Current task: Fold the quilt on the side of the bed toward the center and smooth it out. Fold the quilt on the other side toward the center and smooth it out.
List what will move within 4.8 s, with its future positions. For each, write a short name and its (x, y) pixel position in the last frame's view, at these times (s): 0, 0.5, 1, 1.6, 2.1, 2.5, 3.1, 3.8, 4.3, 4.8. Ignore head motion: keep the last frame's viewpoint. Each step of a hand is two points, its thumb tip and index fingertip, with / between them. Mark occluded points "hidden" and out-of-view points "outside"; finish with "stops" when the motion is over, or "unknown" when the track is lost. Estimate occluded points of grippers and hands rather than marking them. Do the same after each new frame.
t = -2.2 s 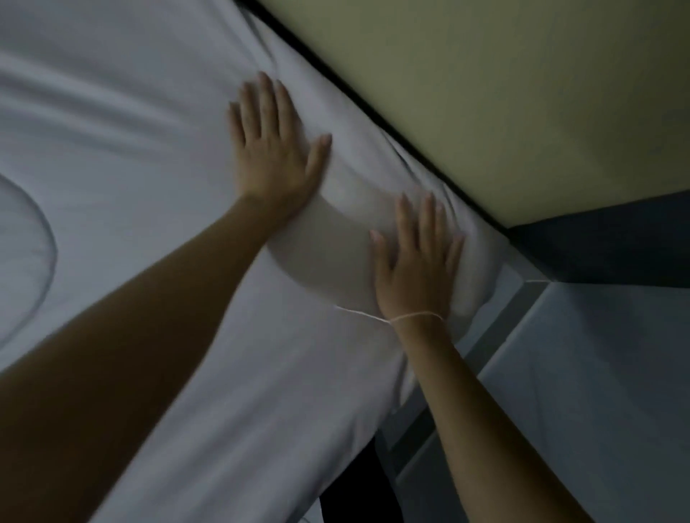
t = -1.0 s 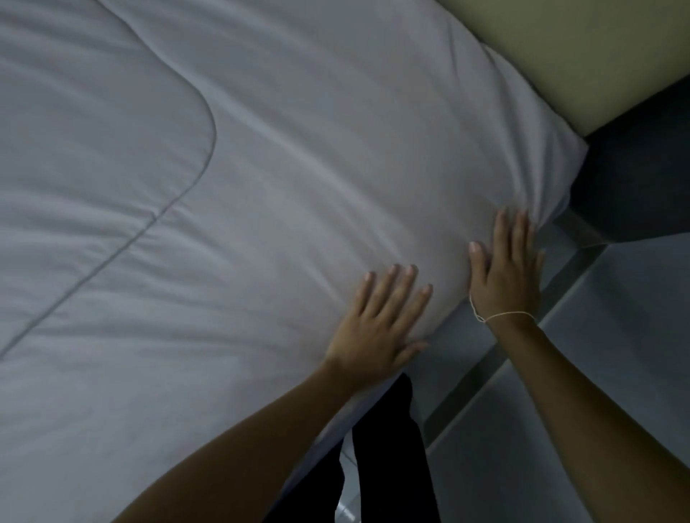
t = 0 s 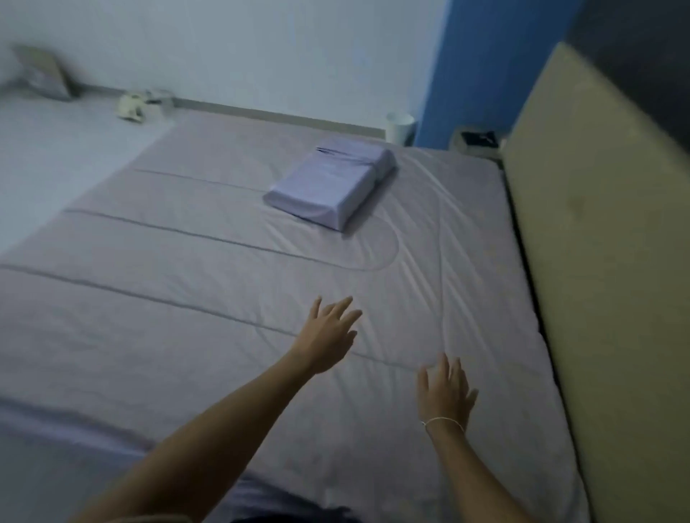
pale grey quilt: (291, 280) (291, 280) (291, 280) (291, 280) (291, 280) (291, 280) (291, 280) (5, 250) outside outside
left hand: (355, 329)/(359, 306) (138, 336)/(134, 315) outside outside outside outside outside outside outside outside
right hand: (423, 371)/(442, 357) (260, 332)/(275, 312) (66, 322)/(90, 301) outside outside outside outside outside outside outside

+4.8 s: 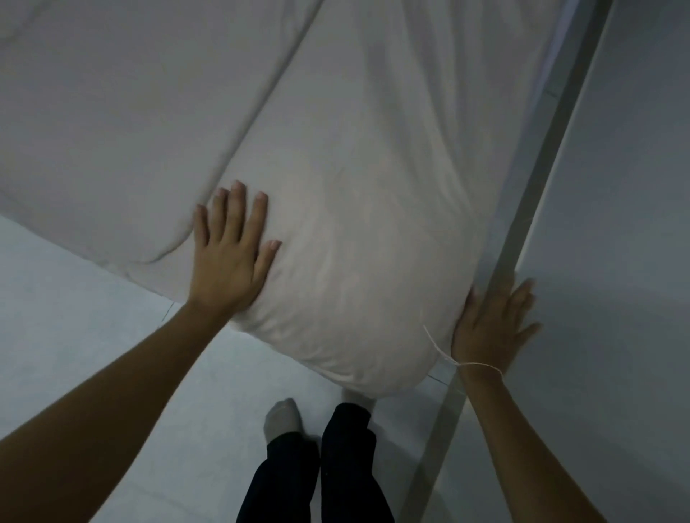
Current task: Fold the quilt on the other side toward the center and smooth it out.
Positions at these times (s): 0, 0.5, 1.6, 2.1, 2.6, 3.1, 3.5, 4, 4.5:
pale grey quilt: (280, 108) (265, 152) (251, 133) outside stops
left hand: (274, 240)/(258, 197) (313, 352)/(310, 304) (298, 254)/(278, 216) outside unknown
right hand: (478, 289)/(511, 278) (395, 331)/(426, 302) (425, 254)/(463, 231) (278, 222)/(326, 142) unknown

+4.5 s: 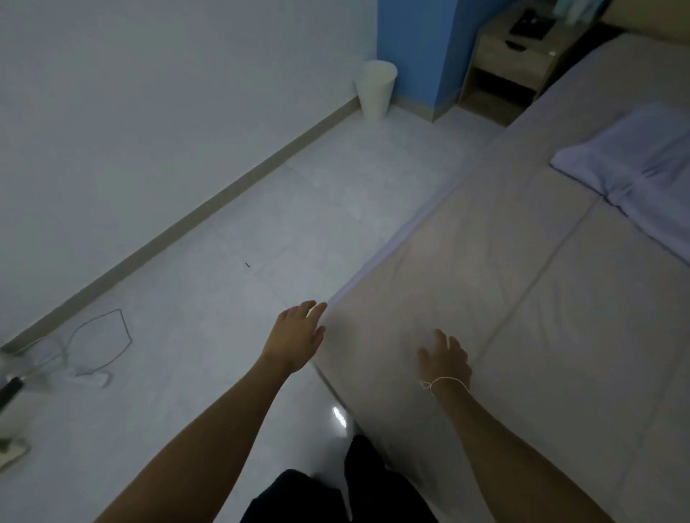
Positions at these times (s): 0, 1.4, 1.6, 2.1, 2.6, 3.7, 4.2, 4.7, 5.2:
pale grey quilt: (561, 313) (437, 320) (435, 319) (438, 327) (435, 338) outside stops
left hand: (323, 324)/(322, 300) (333, 293)/(326, 301) (356, 279)/(349, 285) (357, 275)/(353, 274) (362, 333)/(371, 315) (318, 252)/(328, 243) (341, 173)/(348, 170) (363, 62)/(373, 70) (443, 29)/(455, 25)
right hand: (422, 349)/(438, 332) (385, 329)/(402, 317) (426, 339)/(448, 334) (333, 354)/(336, 339) (383, 347)/(398, 334) (373, 318)/(400, 301) (408, 239)/(436, 227) (411, 140)/(439, 135) (476, 90)/(500, 87)

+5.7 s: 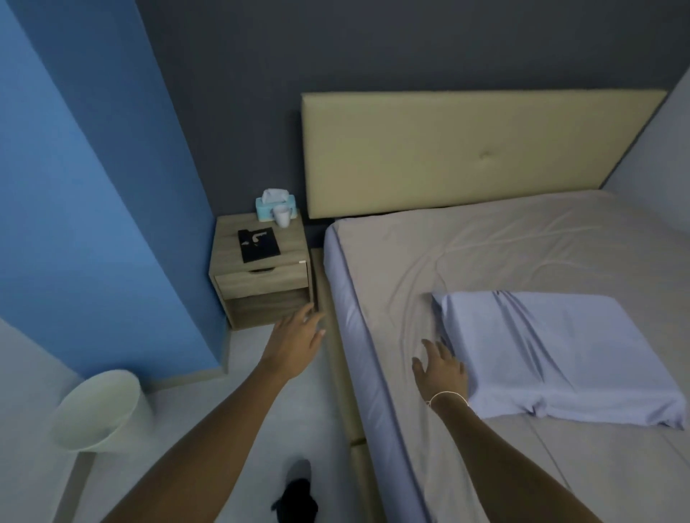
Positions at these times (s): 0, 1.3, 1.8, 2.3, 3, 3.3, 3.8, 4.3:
pale grey quilt: (539, 270) (539, 270) (403, 239) (395, 232) (391, 229) (388, 245) (392, 249) (400, 246)
left hand: (321, 327)/(320, 310) (352, 221)/(355, 218) (335, 224)/(337, 223) (351, 234)/(356, 229) (355, 225)/(359, 220) (355, 228)/(360, 223) (335, 233)/(338, 228) (371, 231)/(377, 226)
right hand: (416, 360)/(425, 342) (371, 240)/(381, 238) (349, 246)/(349, 244) (368, 247)/(379, 247) (358, 246)/(366, 242) (370, 243)/(383, 241) (324, 254)/(328, 245) (381, 252)/(394, 250)

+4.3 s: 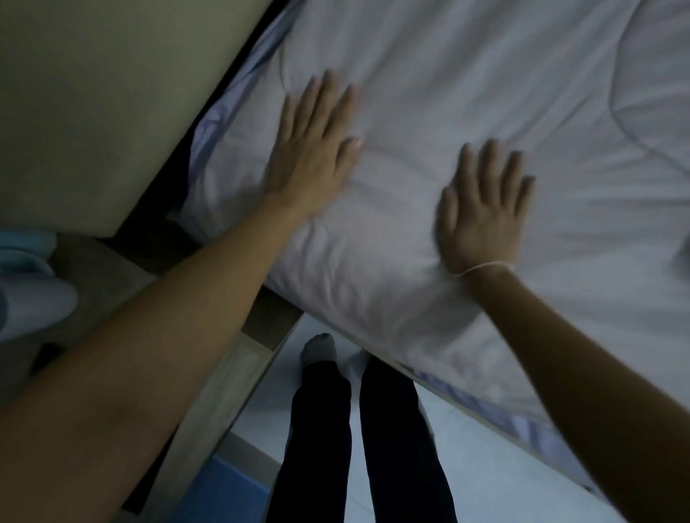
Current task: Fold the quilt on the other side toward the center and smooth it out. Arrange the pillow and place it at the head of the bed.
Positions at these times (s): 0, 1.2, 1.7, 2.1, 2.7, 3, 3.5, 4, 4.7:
pale grey quilt: (528, 140) (521, 224) outside stops
left hand: (355, 134)/(347, 87) (421, 334)/(431, 283) (458, 276)/(470, 262) outside outside outside outside outside outside/(674, 324)
right hand: (448, 189)/(474, 148) (458, 377)/(480, 336) (580, 372)/(567, 349) outside outside outside outside outside outside

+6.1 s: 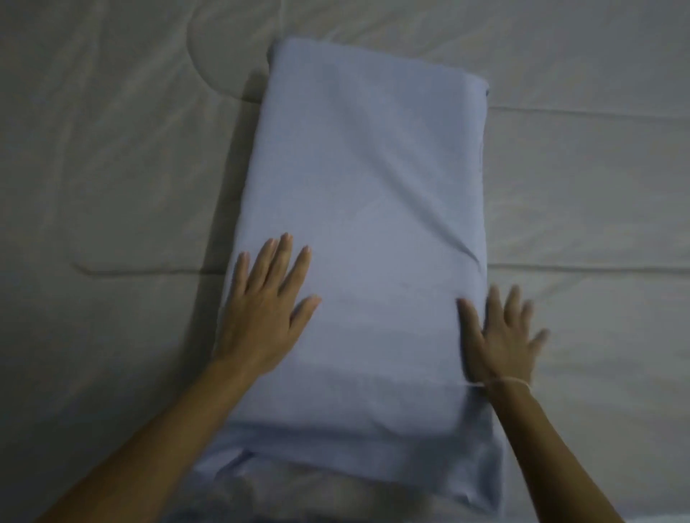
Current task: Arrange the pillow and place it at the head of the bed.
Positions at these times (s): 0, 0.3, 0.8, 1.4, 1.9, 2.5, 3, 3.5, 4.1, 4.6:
lavender pillow: (361, 259) (361, 259) (361, 259) (361, 259) (361, 259) (361, 259) (364, 247) (322, 246) outside outside
left hand: (313, 295)/(302, 253) (335, 175)/(331, 139) (341, 114)/(336, 72) (369, 191)/(363, 159) (342, 380)/(344, 328) (303, 235)/(287, 197) (266, 213)/(254, 221) (182, 190)/(175, 199) outside outside
right hand: (465, 303)/(495, 282) (422, 171)/(439, 144) (424, 90)/(435, 58) (378, 201)/(391, 169) (474, 318)/(504, 295) (429, 244)/(455, 218) (458, 246)/(463, 254) (418, 239)/(421, 259) outside outside

